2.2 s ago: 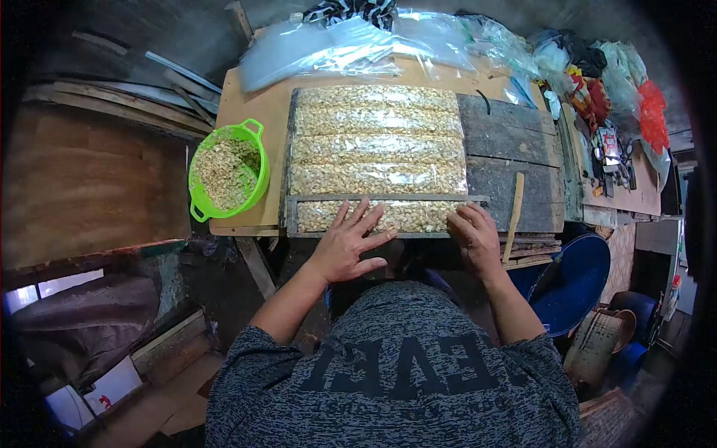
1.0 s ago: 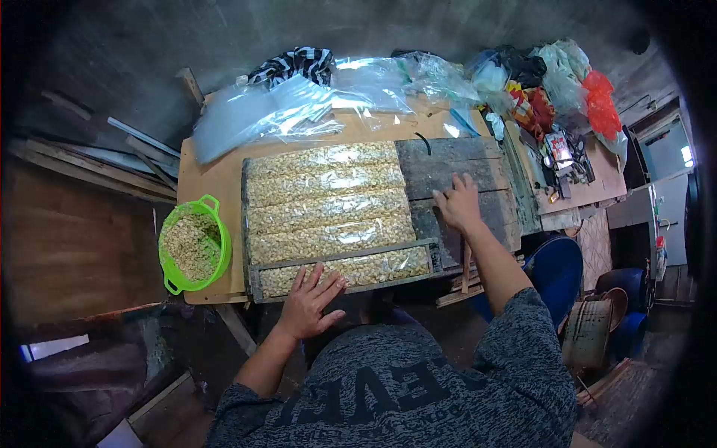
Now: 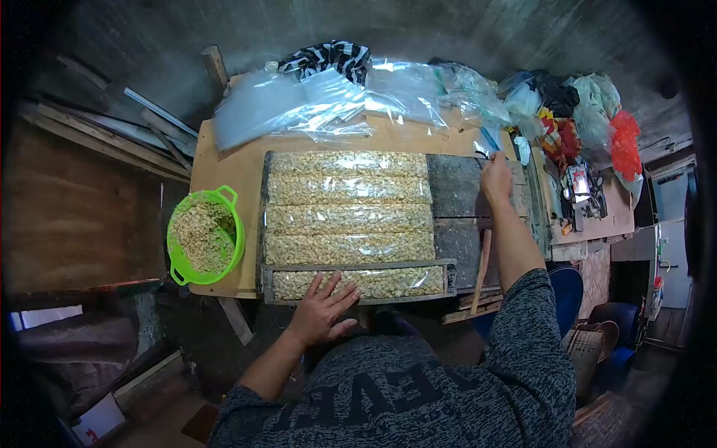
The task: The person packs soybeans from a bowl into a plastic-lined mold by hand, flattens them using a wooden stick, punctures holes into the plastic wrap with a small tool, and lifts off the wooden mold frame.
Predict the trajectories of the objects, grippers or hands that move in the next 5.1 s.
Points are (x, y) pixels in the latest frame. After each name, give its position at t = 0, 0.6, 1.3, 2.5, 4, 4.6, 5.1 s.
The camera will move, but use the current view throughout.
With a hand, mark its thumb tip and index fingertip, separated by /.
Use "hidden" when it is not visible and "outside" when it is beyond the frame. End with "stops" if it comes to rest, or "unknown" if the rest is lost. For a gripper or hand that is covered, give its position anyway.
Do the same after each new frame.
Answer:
small black curved puncturing tool: (486, 157) (399, 287) (371, 301) (450, 297) (436, 294) (404, 299) (404, 296)
right hand: (487, 162)/(489, 161) (413, 297)/(415, 285) (387, 309)/(386, 300) (456, 306)/(459, 297) (444, 305)/(447, 296) (415, 308)/(417, 299) (416, 304)/(418, 296)

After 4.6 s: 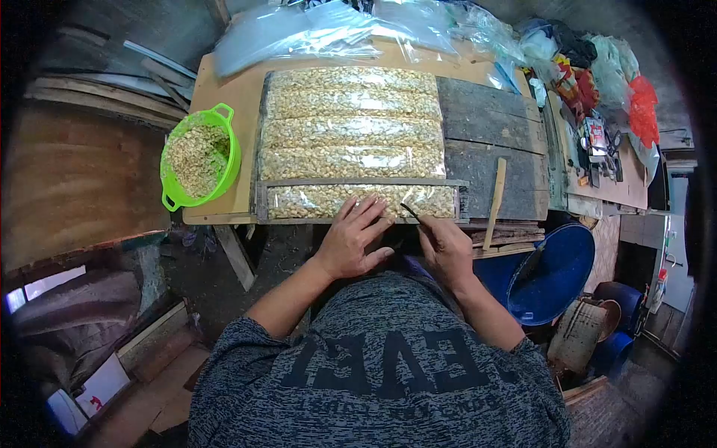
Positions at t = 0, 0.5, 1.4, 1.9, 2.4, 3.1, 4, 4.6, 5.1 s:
small black curved puncturing tool: (411, 212) (413, 209) (359, 207) (329, 209) (307, 209) (288, 208) (279, 198) (385, 207) (455, 205)
left hand: (387, 251)/(393, 218) (340, 248)/(341, 216) (320, 250)/(318, 218) (305, 249)/(302, 218) (305, 250)/(301, 218) (287, 250)/(279, 217) (286, 251)/(278, 217) (313, 251)/(302, 213) (371, 249)/(368, 206)
right hand: (423, 228)/(425, 216) (425, 224)/(427, 215) (373, 221)/(373, 209) (346, 225)/(343, 211) (326, 222)/(319, 211) (307, 219)/(301, 208) (296, 208)/(291, 199) (400, 223)/(402, 211) (464, 220)/(468, 210)

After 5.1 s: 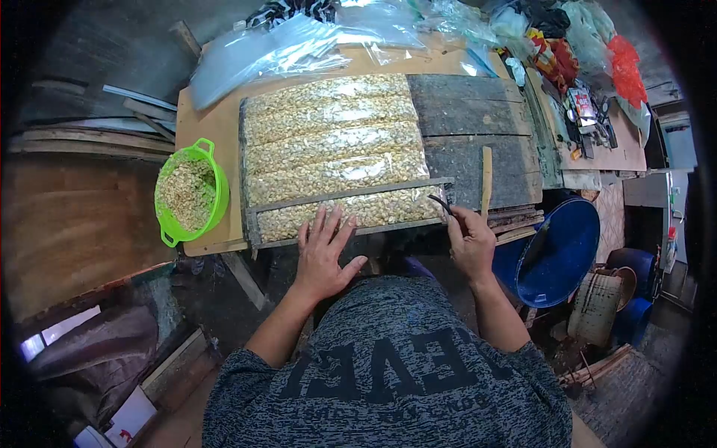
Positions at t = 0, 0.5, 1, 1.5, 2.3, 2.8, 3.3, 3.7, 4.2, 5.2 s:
small black curved puncturing tool: (440, 204) (464, 190) (565, 190) (561, 164) hidden hidden hidden hidden hidden hidden
flat light wooden stick: (486, 183) (486, 183) (486, 183) (486, 183) (486, 183) (484, 175) (411, 46) (398, 34) stops
left hand: (362, 259)/(353, 218) (365, 256)/(354, 216) (359, 256)/(348, 216) (324, 271)/(300, 235) (307, 266)/(284, 236) unknown
right hand: (452, 218)/(454, 207) (472, 211)/(474, 199) (563, 196)/(564, 194) (564, 170)/(564, 169) (514, 188)/(521, 188) (483, 206)/(488, 198) (414, 57)/(416, 55) (439, 67)/(438, 58) (455, 272)/(457, 247) (460, 208)/(459, 195)

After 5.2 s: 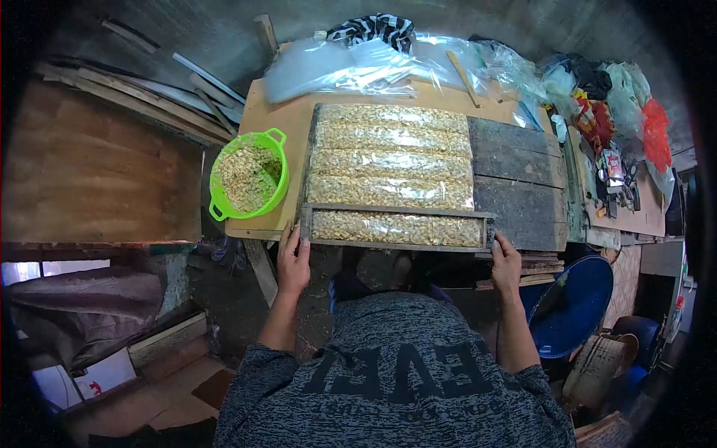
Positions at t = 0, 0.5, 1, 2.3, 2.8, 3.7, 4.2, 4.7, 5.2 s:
rectangular wooden mold frame: (399, 228) (400, 243) (400, 268) (396, 258) stops
left hand: (305, 239)/(298, 222) (296, 262)/(286, 243) (311, 279)/(304, 261) (306, 266)/(298, 247) (312, 227)/(305, 219) (308, 219)/(306, 224) (307, 214)/(301, 217) (310, 256)/(303, 249) (308, 258)/(301, 250)
right hand: (494, 243)/(495, 232) (509, 261)/(511, 246) (494, 280)/(495, 268) (478, 272)/(488, 258) (478, 270)/(486, 260) (478, 269)/(488, 259) (479, 269)/(489, 257) (479, 270)/(487, 260) (479, 274)/(488, 264)

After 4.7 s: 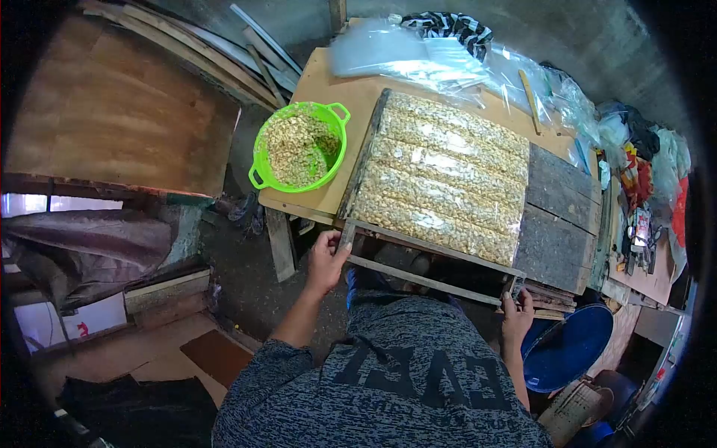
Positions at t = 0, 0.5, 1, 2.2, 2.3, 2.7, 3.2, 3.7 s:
rectangular wooden mold frame: (432, 262) (430, 264) (428, 263) (451, 280) (459, 283) (486, 301) (557, 225) (535, 207)
left hand: (350, 245)/(342, 236) (347, 247)/(340, 237) (347, 245)/(340, 234) (376, 274)/(367, 247) (384, 273)/(376, 248) (424, 282)/(420, 251) (400, 282)/(402, 259) (356, 289)/(356, 279)
right hand: (506, 295)/(516, 287) (505, 299)/(515, 291) (504, 296)/(514, 288) (524, 313)/(533, 303) (537, 311)/(550, 302) (519, 322)/(525, 304) (563, 244)/(566, 243) (544, 223)/(549, 219)

